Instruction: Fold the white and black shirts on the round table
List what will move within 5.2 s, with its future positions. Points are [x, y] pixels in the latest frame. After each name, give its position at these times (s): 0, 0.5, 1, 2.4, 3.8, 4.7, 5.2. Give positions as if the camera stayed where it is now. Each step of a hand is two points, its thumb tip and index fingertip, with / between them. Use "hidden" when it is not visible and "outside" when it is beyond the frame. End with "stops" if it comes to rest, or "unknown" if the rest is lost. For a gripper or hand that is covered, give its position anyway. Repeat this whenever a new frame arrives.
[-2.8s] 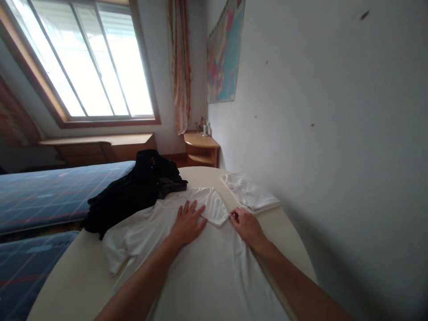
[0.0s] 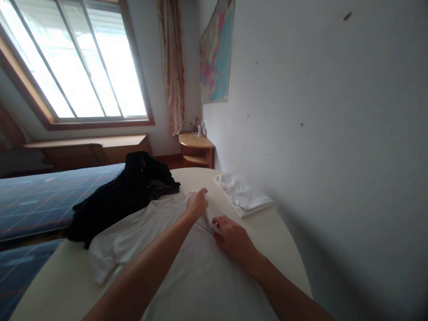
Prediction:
white T-shirt: [189, 260] [172, 268] [161, 268] [173, 260] [164, 268] [192, 253] [193, 249]
left hand: [205, 200]/[207, 192] [189, 197]/[191, 192] [177, 209]/[182, 200] [183, 192]/[186, 187] [176, 215]/[174, 204] [187, 195]/[189, 190] [180, 195]/[180, 194]
right hand: [218, 234]/[213, 226] [198, 256]/[194, 237] [179, 288]/[173, 263] [208, 246]/[209, 246] [187, 255]/[179, 254] [200, 213]/[204, 202] [200, 203]/[204, 198]

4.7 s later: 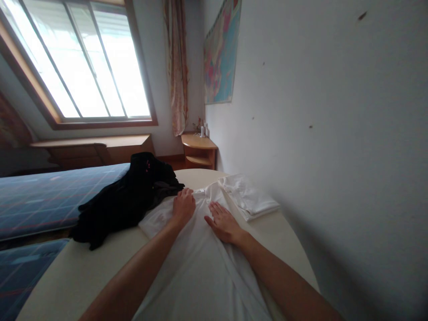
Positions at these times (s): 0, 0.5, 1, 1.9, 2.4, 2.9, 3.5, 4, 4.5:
white T-shirt: [197, 257] [197, 252] [195, 240] [195, 255] [202, 267] [202, 268] [199, 267] [204, 253] [197, 239]
left hand: [191, 197]/[193, 192] [184, 197]/[184, 196] [184, 181]/[186, 182] [179, 208]/[181, 200] [197, 237]/[197, 221] [196, 236]/[196, 221] [193, 236]/[194, 220] [200, 249]/[209, 232] [201, 251]/[210, 231]
right hand: [205, 216]/[209, 205] [205, 206]/[209, 200] [200, 195]/[206, 188] [211, 212]/[214, 212] [242, 272]/[247, 272] outside/[223, 269] [224, 270]/[217, 259] [212, 192]/[209, 193] [204, 184]/[205, 180]

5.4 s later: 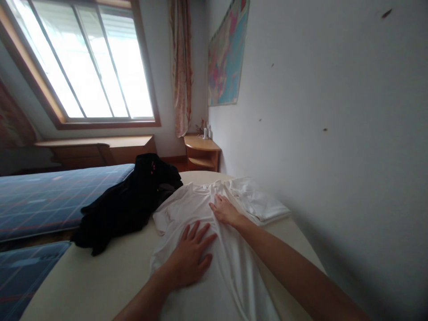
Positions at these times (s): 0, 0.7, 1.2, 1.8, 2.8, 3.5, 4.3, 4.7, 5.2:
white T-shirt: [213, 254] [209, 257] [214, 282] [216, 302] [208, 290] [209, 286] stops
left hand: [207, 256]/[217, 236] [206, 246]/[212, 229] [208, 246]/[217, 230] [217, 238]/[221, 232] [215, 221]/[216, 213] [216, 217]/[214, 210] [214, 219]/[214, 209] stops
right hand: [210, 203]/[215, 195] [214, 210]/[216, 211] [280, 317]/[283, 306] outside outside outside outside outside outside

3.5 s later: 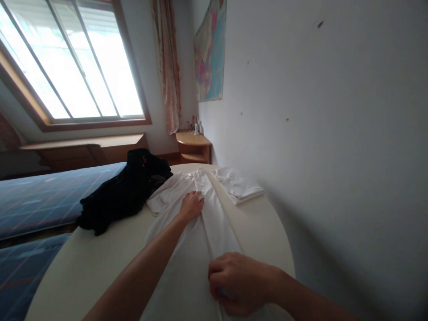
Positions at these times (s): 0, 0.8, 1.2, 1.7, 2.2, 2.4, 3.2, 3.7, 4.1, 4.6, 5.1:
left hand: [202, 198]/[201, 193] [201, 200]/[201, 193] [201, 201]/[201, 194] [202, 202]/[201, 193] [204, 207]/[202, 196] [208, 213]/[205, 201] [190, 217]/[192, 207] [233, 297]/[248, 289] unknown
right hand: [225, 307]/[218, 302] [228, 315]/[203, 279] outside outside [239, 318]/[213, 305] [219, 286]/[212, 269] [196, 194]/[200, 186] [195, 193]/[201, 184] [198, 195]/[205, 190] [199, 195]/[204, 189] [186, 191]/[189, 185]

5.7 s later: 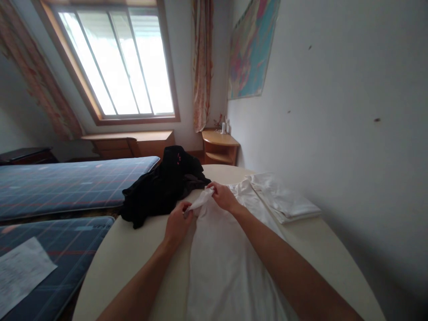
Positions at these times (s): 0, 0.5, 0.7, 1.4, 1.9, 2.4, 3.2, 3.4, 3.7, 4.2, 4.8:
left hand: [190, 210]/[191, 204] [214, 232]/[221, 222] [201, 222]/[207, 213] [197, 222]/[200, 221] [193, 223]/[199, 220] [190, 219]/[192, 218] [188, 219]/[190, 217] [186, 220]/[193, 220] [194, 216]/[195, 218] [187, 221]/[192, 218] [190, 217]/[190, 216]
right hand: [213, 192]/[206, 189] [211, 189]/[208, 191] [210, 201]/[209, 192] [226, 207]/[223, 208] [210, 193]/[214, 197] [206, 184]/[207, 183] [215, 194]/[212, 188] [213, 198]/[212, 190] [204, 218]/[203, 202] [201, 227]/[201, 223] [196, 208]/[194, 199]

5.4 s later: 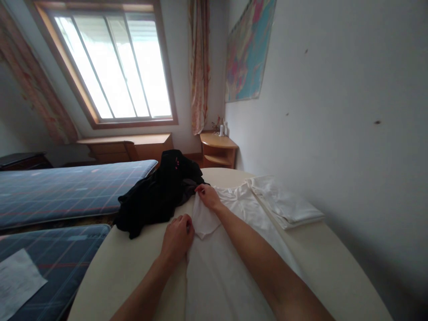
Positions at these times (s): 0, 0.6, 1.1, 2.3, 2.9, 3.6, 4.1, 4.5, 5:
white T-shirt: [226, 256] [226, 256] [230, 258] [250, 264] [251, 263] [242, 252] [243, 260] [248, 264] [246, 265]
left hand: [188, 226]/[191, 227] [189, 227]/[195, 221] [190, 226]/[188, 228] [223, 250]/[234, 243] [227, 254]/[233, 236] [216, 257]/[215, 245] [200, 268]/[208, 251] [218, 279]/[221, 253] [216, 278]/[218, 267]
right hand: [200, 192]/[196, 191] [200, 195]/[195, 194] [194, 206]/[194, 199] [225, 204]/[216, 196] [218, 216]/[219, 203] [218, 193]/[220, 187] [223, 219]/[224, 205] [228, 268]/[224, 237] [235, 238]/[230, 226]

